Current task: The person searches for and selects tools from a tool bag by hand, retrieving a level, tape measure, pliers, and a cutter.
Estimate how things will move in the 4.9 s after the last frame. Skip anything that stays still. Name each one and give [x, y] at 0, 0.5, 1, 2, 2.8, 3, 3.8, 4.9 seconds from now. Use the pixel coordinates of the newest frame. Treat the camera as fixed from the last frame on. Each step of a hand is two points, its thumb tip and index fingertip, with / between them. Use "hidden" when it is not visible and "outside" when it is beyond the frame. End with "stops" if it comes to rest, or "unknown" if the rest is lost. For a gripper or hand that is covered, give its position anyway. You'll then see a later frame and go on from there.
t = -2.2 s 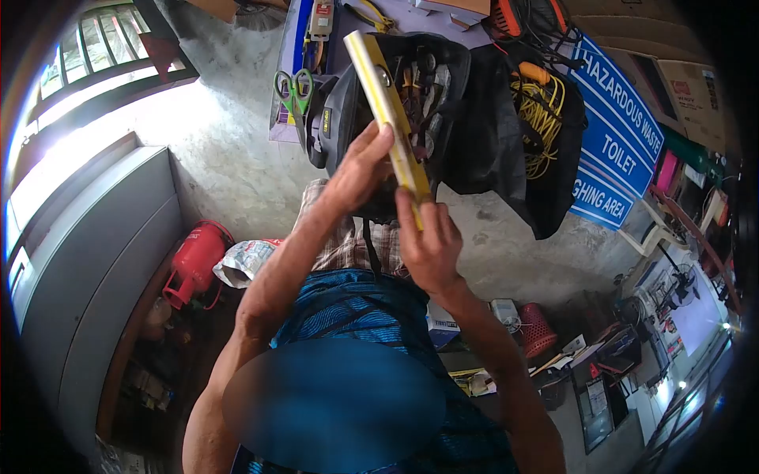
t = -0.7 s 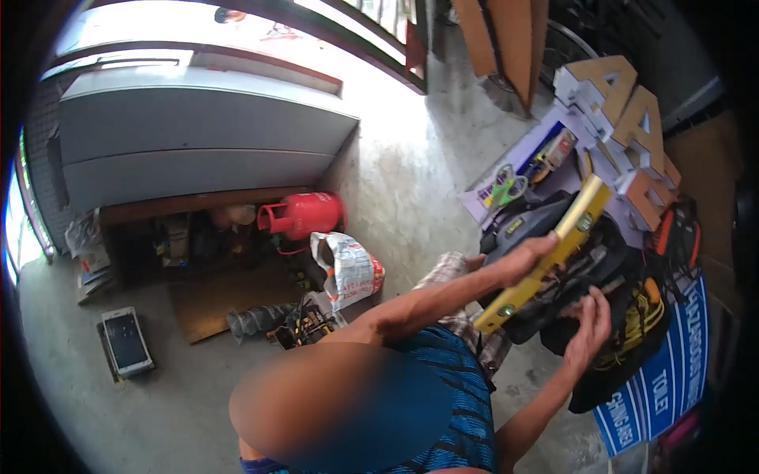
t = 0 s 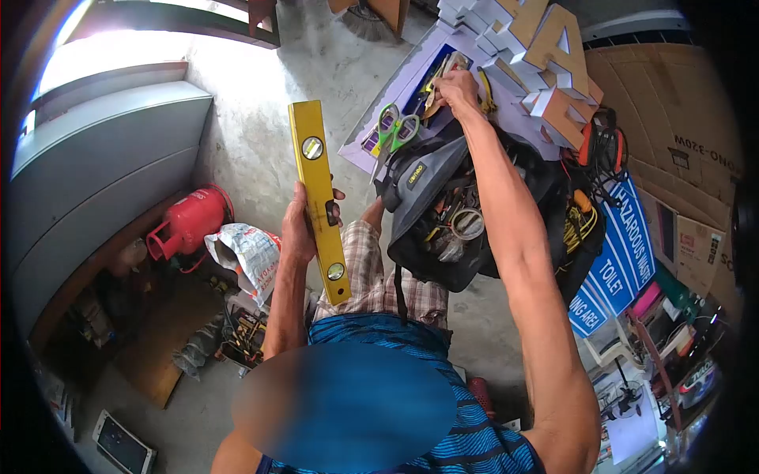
yellow spirit level: [320, 204] [389, 178] [579, 275] [580, 234] [585, 211] stops
small thin metal tool: [432, 104] hidden hidden hidden [365, 80] [365, 80] [380, 83] [424, 96]
left hand: [296, 181]/[329, 176] [365, 151]/[395, 161] [481, 214]/[483, 200] [419, 232]/[416, 249] [327, 202]/[319, 193] [320, 200]/[311, 186] [303, 180]/[294, 176] [365, 121]/[366, 110]
right hand: [431, 77]/[432, 81] [396, 183]/[398, 158] [567, 300]/[592, 285] [572, 256]/[572, 249] [323, 115]/[324, 115] [344, 95]/[347, 94] [374, 97]/[381, 98] [419, 111]/[421, 118]

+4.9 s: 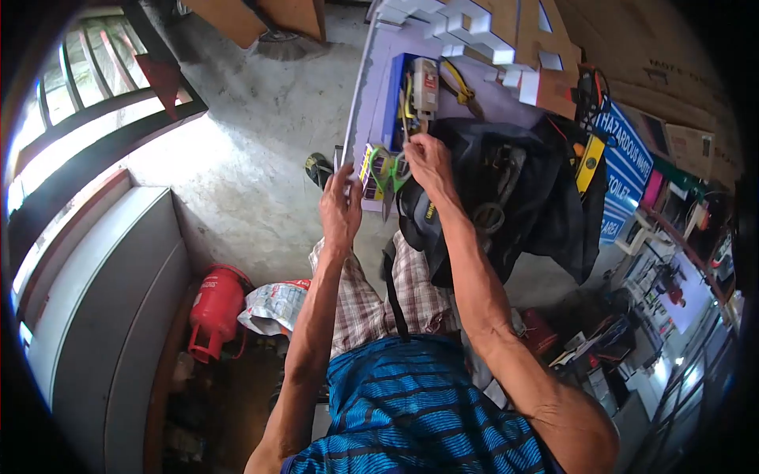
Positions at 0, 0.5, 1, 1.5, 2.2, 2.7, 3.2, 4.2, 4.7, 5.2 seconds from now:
black and grey tool bag: [480, 199] [480, 199] [473, 204] [466, 210] [458, 206] [461, 201] [465, 203] [456, 197] [451, 194] [445, 195]
roll of masking tape: [487, 218] [487, 218] [487, 218] [487, 218] [470, 231] [471, 233] [471, 235] [465, 238] [462, 240] [458, 238]
left hand: [357, 183]/[350, 168] [443, 202]/[439, 188] [467, 223]/[483, 197] [449, 224]/[473, 190] [421, 208]/[440, 177] [421, 209]/[441, 178] [421, 215]/[444, 186] [414, 236]/[407, 212] [409, 238]/[390, 211] [403, 229]/[382, 212]
right hand: [405, 144]/[409, 148] [482, 205]/[481, 199] [495, 203]/[511, 192] [489, 191]/[502, 189] [459, 246]/[459, 236] [457, 219]/[474, 198] [473, 203]/[481, 190] [451, 237]/[457, 228] [428, 240]/[443, 223] [425, 245]/[440, 225]

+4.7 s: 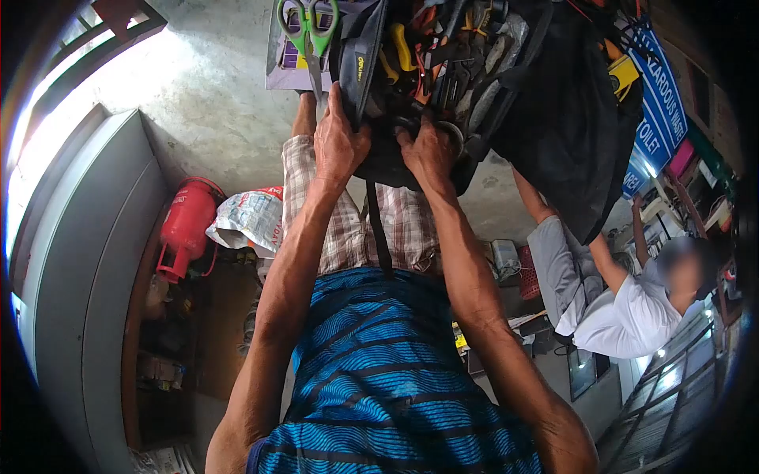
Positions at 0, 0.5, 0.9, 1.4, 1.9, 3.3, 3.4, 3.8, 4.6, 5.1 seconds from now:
black and grey tool bag: [436, 73] [427, 74] [425, 76] [431, 77] [424, 79] [434, 88] [432, 89] [430, 85] [432, 90] [431, 82]
black and red tape measure: [403, 118] [397, 122] [400, 123] [437, 112] [514, 25] hidden hidden hidden [405, 19] [405, 19]
roll of masking tape: [448, 136] [441, 133] [445, 129] [436, 153] [511, 77] [436, 28] stops
left hand: [364, 123]/[336, 86] [355, 111]/[326, 88] [346, 118]/[324, 90] [352, 121]/[326, 84] [355, 138]/[318, 104] [364, 193]/[350, 162] [361, 193]/[346, 161] [359, 190]/[344, 162] [365, 185]/[349, 158] [356, 176]/[348, 160]
right hand: [398, 131]/[423, 112] [392, 137]/[417, 113] [402, 142]/[423, 122] [445, 132]/[449, 125] [517, 36]/[523, 39] [415, 163]/[403, 152] [411, 161]/[396, 149] [404, 156]/[394, 145] [442, 175]/[432, 169] [422, 152]/[421, 148]

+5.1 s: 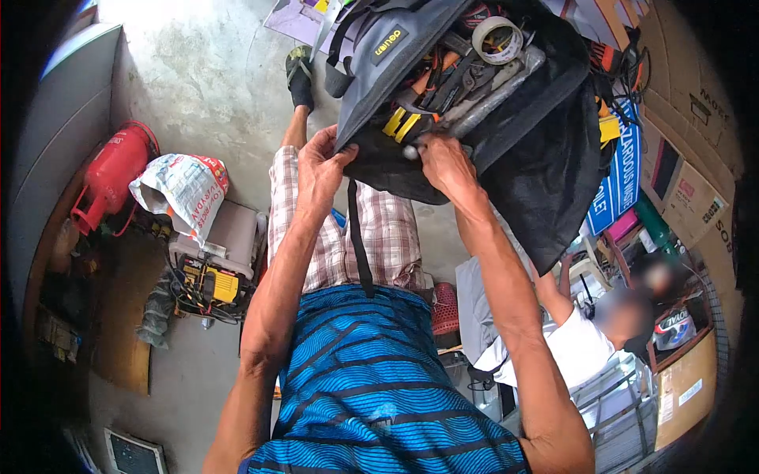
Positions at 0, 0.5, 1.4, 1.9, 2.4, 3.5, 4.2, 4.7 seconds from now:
black and grey tool bag: [457, 85] [449, 84] [443, 78] stops
black and red tape measure: [478, 17] [478, 17] [478, 17] [478, 17] [478, 17] [515, 100] [470, 236] [462, 280]
roll of masking tape: [497, 40] [497, 40] [497, 40] [497, 40] [499, 39] hidden [444, 145] [444, 145]
metal try square: hidden hidden [460, 60] [479, 71] hidden hidden [470, 107] [470, 107]
left hand: [355, 146]/[349, 126] [357, 142]/[355, 127] [390, 136]/[377, 96] [488, 34]/outside [502, 28]/[486, 9] [526, 131]/[528, 72] [534, 273]/[523, 219] [515, 308]/[488, 279]
right hand: [425, 148]/[424, 144] [410, 115]/[426, 117] [471, 54]/[506, 58] [498, 100]/[525, 81] [487, 56]/[522, 36] [500, 166]/[511, 143] [465, 341]/[466, 318] [462, 358]/[452, 304]

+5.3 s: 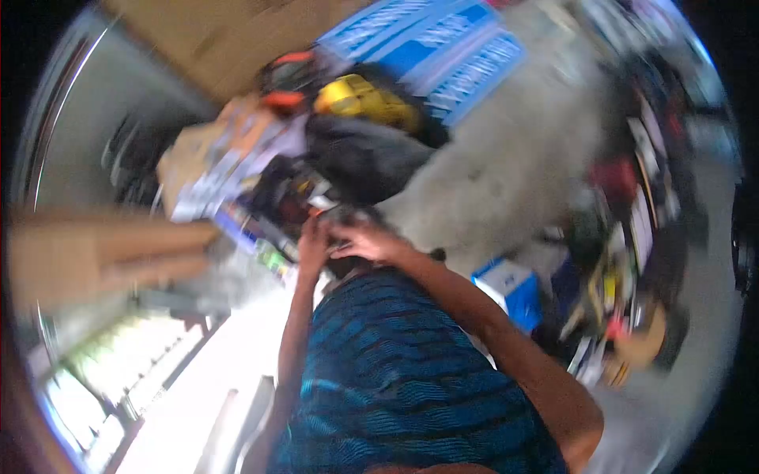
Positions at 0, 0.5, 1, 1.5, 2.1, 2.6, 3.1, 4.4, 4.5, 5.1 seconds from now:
black and grey tool bag: [311, 213] [320, 216] [322, 212] [316, 205] [309, 216] [331, 213] [324, 219] stops
black and red tape measure: [332, 220] [333, 178] [282, 176] [248, 193] hidden hidden hidden hidden hidden hidden
metal try square: [321, 194] [321, 194] [321, 194] [321, 194] [321, 194] [321, 194] [321, 194] [281, 201] [266, 195] [359, 153]
orange-handled hammer: hidden hidden hidden hidden hidden hidden [334, 236] [322, 225] [321, 227] [311, 213]
left hand: [328, 229]/[319, 216] [318, 256]/[310, 254] [346, 277]/[335, 280] [326, 257]/[306, 268] [307, 267]/[301, 268] [350, 227]/[323, 242] [364, 223]/[356, 224] [338, 221]/[333, 225] [335, 225]/[332, 228] [322, 202]/[324, 212]
right hand: [335, 250]/[323, 234] [333, 166]/[319, 183] [277, 179]/[276, 182] [250, 197]/[244, 188] [243, 217]/[242, 216] [302, 201]/[298, 202] [332, 202]/[323, 208] [271, 192]/[271, 189] [263, 173]/[259, 168] [341, 135]/[337, 139]

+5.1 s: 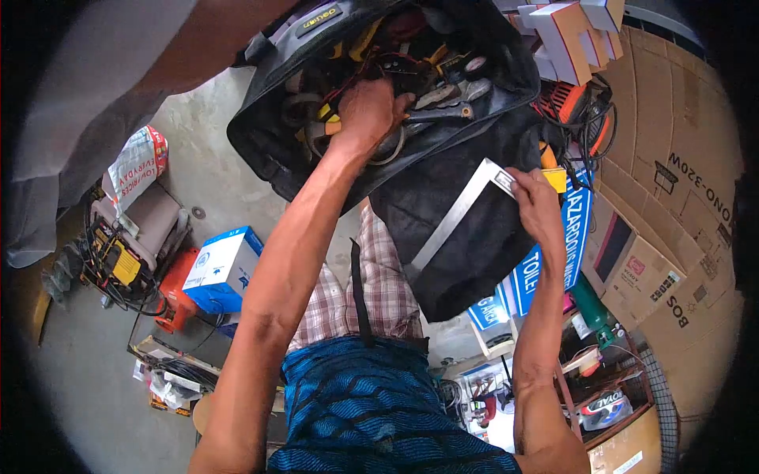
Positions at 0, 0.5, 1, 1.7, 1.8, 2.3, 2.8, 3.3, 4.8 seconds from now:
metal try square: [471, 196] [461, 187] [509, 194] [453, 74] [450, 72] [432, 77] [432, 77] hidden hidden
silver utility cutter: hidden hidden hidden hidden hidden hidden hidden outside [127, 370]
left hand: [408, 99]/[386, 93] [408, 109]/[391, 95] [388, 107]/[386, 100] [259, 233]/[261, 230] [268, 252]/[265, 248] [282, 278]/[280, 268] [286, 290]/[283, 280] [285, 298]/[283, 288] [116, 366]/[115, 350]
right hand: [513, 189]/[507, 175] [507, 182]/[507, 165] [562, 200]/[555, 181] [508, 68]/[507, 76] [510, 74]/[507, 74] [565, 69]/[540, 55] outside outside [129, 383]/[128, 369]

